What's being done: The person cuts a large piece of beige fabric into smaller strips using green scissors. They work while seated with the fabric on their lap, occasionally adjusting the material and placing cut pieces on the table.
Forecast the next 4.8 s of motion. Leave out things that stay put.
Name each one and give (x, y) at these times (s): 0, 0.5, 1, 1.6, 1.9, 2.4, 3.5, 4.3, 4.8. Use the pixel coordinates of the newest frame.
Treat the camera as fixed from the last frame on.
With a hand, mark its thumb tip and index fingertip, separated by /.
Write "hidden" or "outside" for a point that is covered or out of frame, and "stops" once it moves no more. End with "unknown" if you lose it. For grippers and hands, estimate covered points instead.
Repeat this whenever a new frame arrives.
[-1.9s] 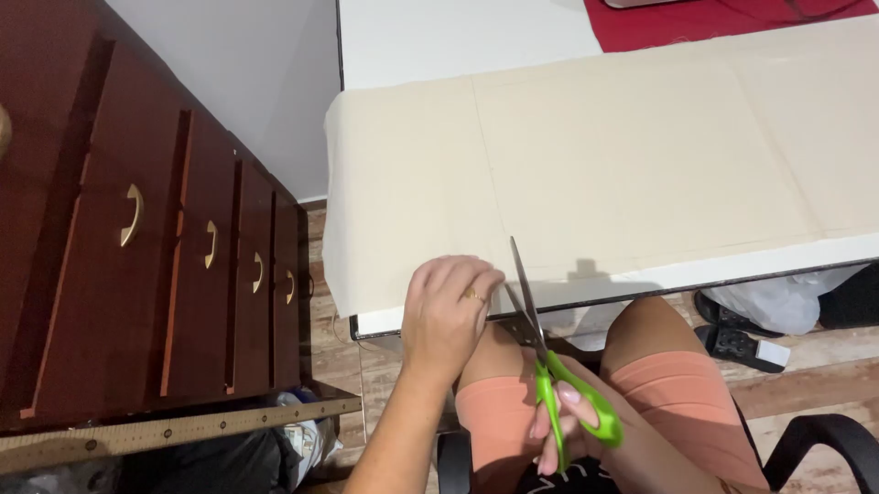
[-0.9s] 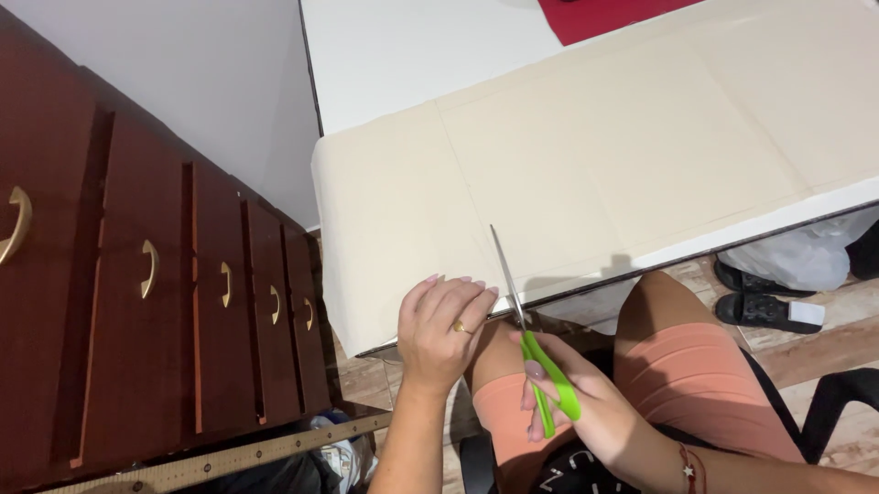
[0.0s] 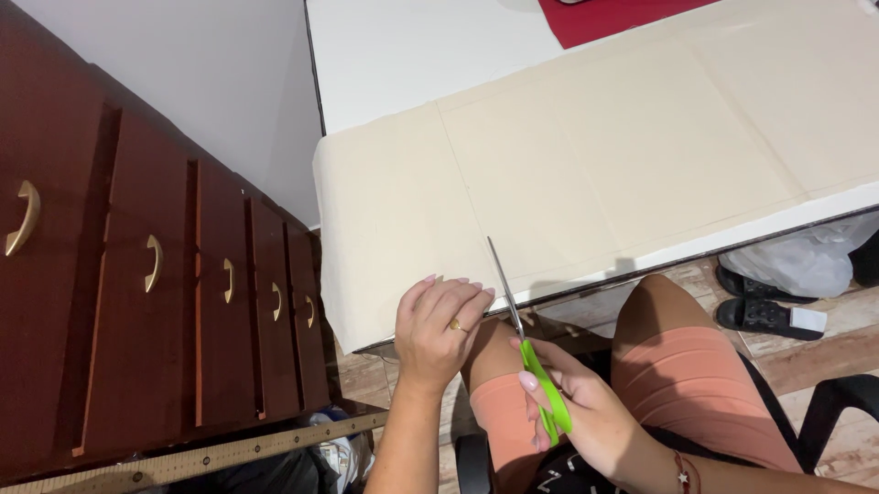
green-handled scissors: (523, 339) (525, 340) (523, 319) (522, 316) (521, 316) (521, 317) (503, 291) (486, 258) (482, 258)
large beige fabric: (597, 156) (597, 157) (592, 164) (586, 166) (587, 167) (588, 167) (581, 176) stops
left hand: (485, 292)/(489, 295) (486, 291)/(492, 295) (492, 308)/(498, 309) (493, 314)/(500, 319) (489, 318)/(500, 320) (489, 321)/(499, 322) (481, 329)/(493, 336) stops
right hand: (523, 376)/(508, 340) (527, 378)/(512, 340) (527, 352)/(505, 324) (523, 348)/(503, 325) (523, 352)/(505, 327) (523, 357)/(509, 323) (499, 323)/(496, 337) (482, 282)/(496, 304) (478, 284)/(486, 299)

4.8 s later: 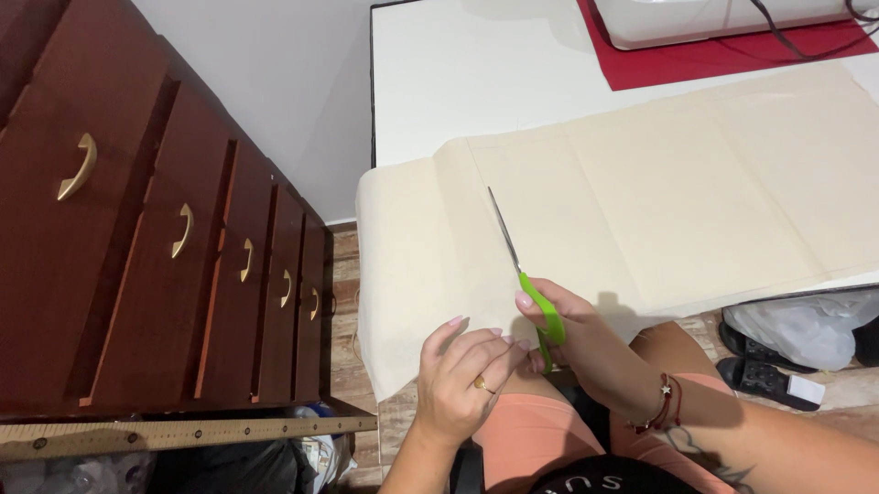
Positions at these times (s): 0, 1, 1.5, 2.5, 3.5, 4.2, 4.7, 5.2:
green-handled scissors: (521, 273) (512, 232) (511, 231) (500, 212) (492, 190) (486, 186) (664, 122) (778, 160)
large beige fabric: (629, 214) (632, 212) (634, 210) (638, 206) (638, 204) (660, 203) (724, 192) (724, 192)
small beige fabric piece: hidden hidden hidden hidden hidden (425, 275) (415, 218) (316, 0)
left hand: (514, 346)/(523, 344) (530, 338)/(518, 347) (528, 336)/(510, 359) (529, 341)/(509, 362) (525, 354)/(537, 350) (533, 356)/(522, 361) (391, 246)/(408, 269) outside
right hand: (515, 297)/(518, 314) (505, 248)/(510, 272) (505, 248)/(496, 244) (493, 222)/(484, 230) (482, 202)/(499, 225) (479, 194)/(477, 208) (679, 146)/(642, 126) unknown

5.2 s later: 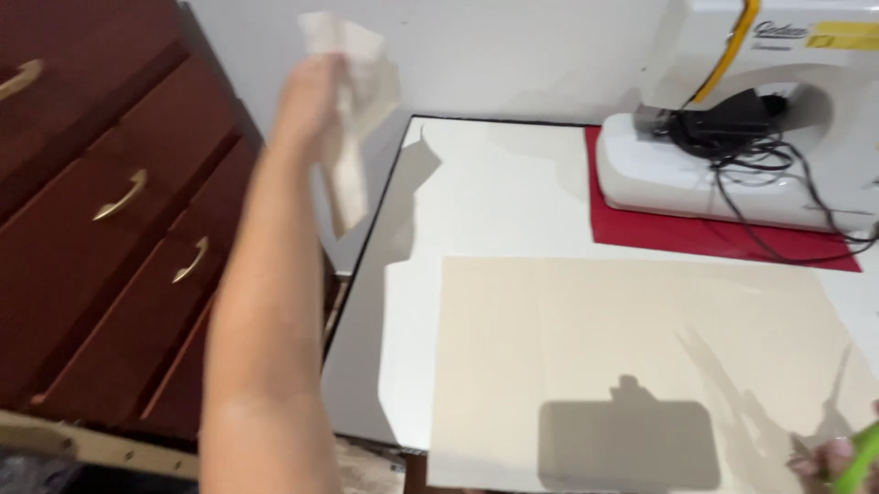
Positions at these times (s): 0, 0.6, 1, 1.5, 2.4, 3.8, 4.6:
green-handled scissors: (719, 357) (861, 421) outside outside (787, 284) (817, 381) (817, 381)
large beige fabric: (646, 370) (646, 370) (646, 370) (634, 379) (558, 392) (579, 282) (567, 359)
small beige fabric piece: (350, 110) (491, 154) (484, 158) stops
left hand: (341, 62)/(350, 83) (567, 191)/(565, 190) (475, 288)/(485, 280) (468, 388)/(464, 345) (407, 489)/(431, 472) (607, 369)/(614, 308) (627, 390)/(621, 303)

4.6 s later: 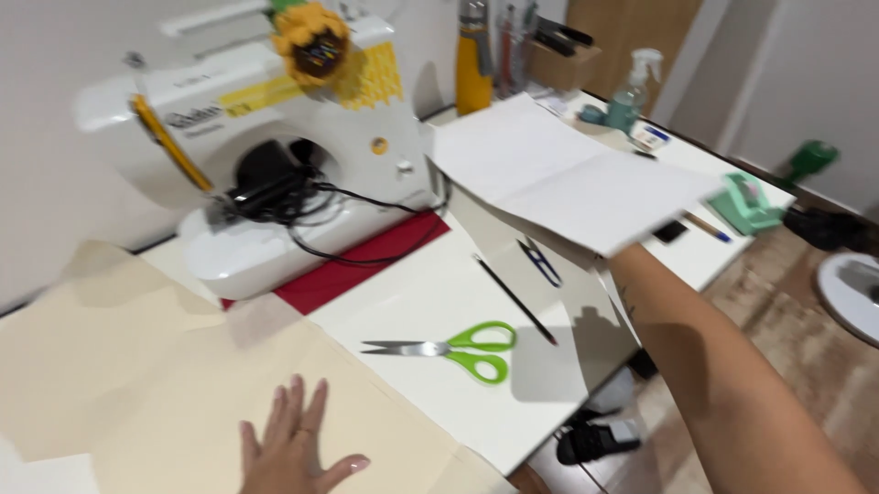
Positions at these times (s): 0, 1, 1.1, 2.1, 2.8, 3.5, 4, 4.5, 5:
green-handled scissors: (445, 349) (445, 349) (445, 349) (445, 349) (445, 349) (453, 342) (554, 489) outside outside
large beige fabric: (261, 409) (261, 409) (261, 409) (261, 409) (330, 487) (365, 460) (366, 468) (353, 468) (352, 470)
large white paper sheet: (563, 172) (564, 203) stops
phone in pink case: (670, 231) (630, 351) (602, 368) (340, 478) (311, 394) (329, 400) stops
left hand: (370, 456)/(321, 379) (365, 463)/(321, 384) (365, 470)/(319, 382) outside outside outside outside outside outside
right hand: (603, 170)/(596, 177) (653, 408)/(636, 312) (625, 437)/(619, 329) outside/(383, 401) (348, 395)/(344, 327) (494, 340)/(472, 306) outside/(550, 464) outside outside

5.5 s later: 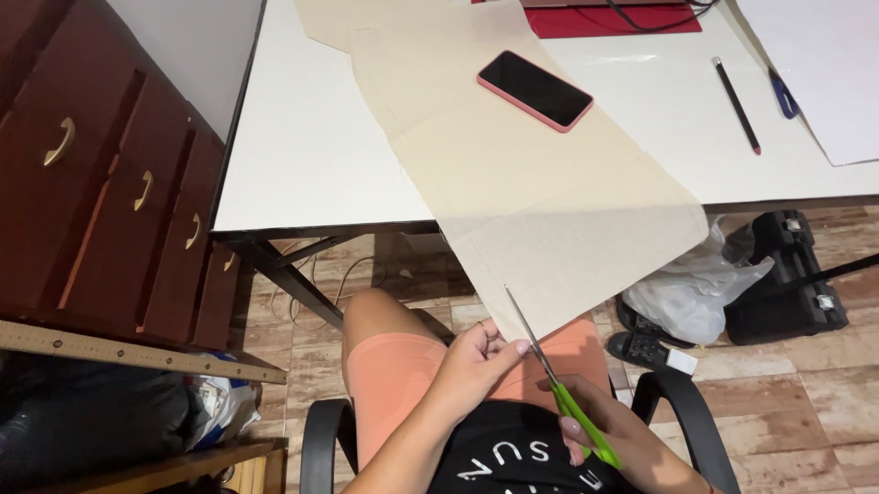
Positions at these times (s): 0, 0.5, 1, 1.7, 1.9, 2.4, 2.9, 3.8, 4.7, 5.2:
green-handled scissors: (555, 381) (555, 384) (558, 388) (561, 385) (554, 377) (538, 349) (538, 349) (515, 308) (512, 307) (510, 296)
left hand: (525, 342)/(531, 330) (525, 343)/(531, 331) (528, 344)/(535, 337) (517, 328)/(519, 319) (516, 327)/(517, 329) (520, 331)/(523, 328) (519, 333)/(524, 329) (498, 295)/(494, 305) (481, 276)/(478, 298) (476, 247)/(476, 256)
right hand: (558, 415)/(537, 389) (557, 414)/(537, 388) (562, 431)/(544, 391) (560, 423)/(539, 392) (554, 418)/(538, 386) (539, 392)/(523, 359) (540, 391)/(524, 359) (515, 341)/(503, 335) (515, 342)/(506, 338) (511, 325)/(500, 325)

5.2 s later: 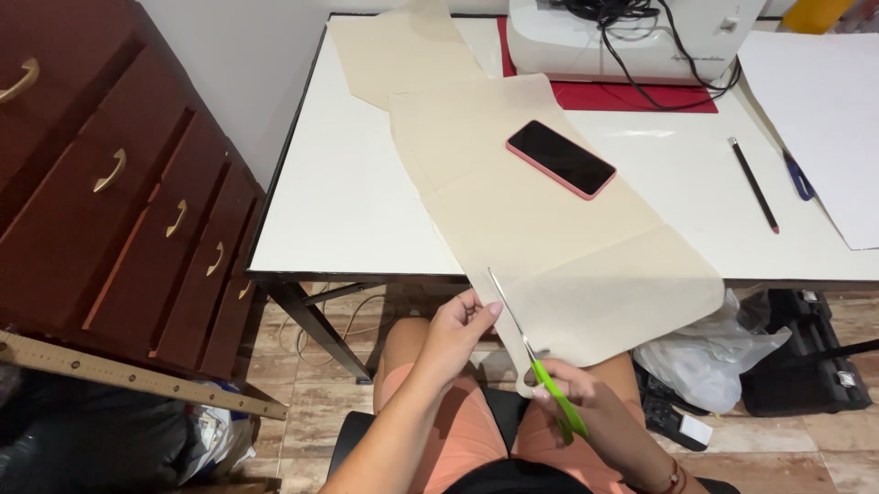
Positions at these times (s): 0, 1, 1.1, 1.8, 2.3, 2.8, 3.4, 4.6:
green-handled scissors: (536, 362) (524, 335) (525, 336) (524, 341) (509, 308) (509, 308) (502, 273) (491, 251)
right hand: (531, 387)/(518, 385) (519, 363)/(502, 347) (519, 364)/(503, 352) (519, 366)/(501, 354) (502, 331)/(484, 318) (503, 334)/(489, 315) (494, 288)/(486, 290) (485, 265)/(503, 289)

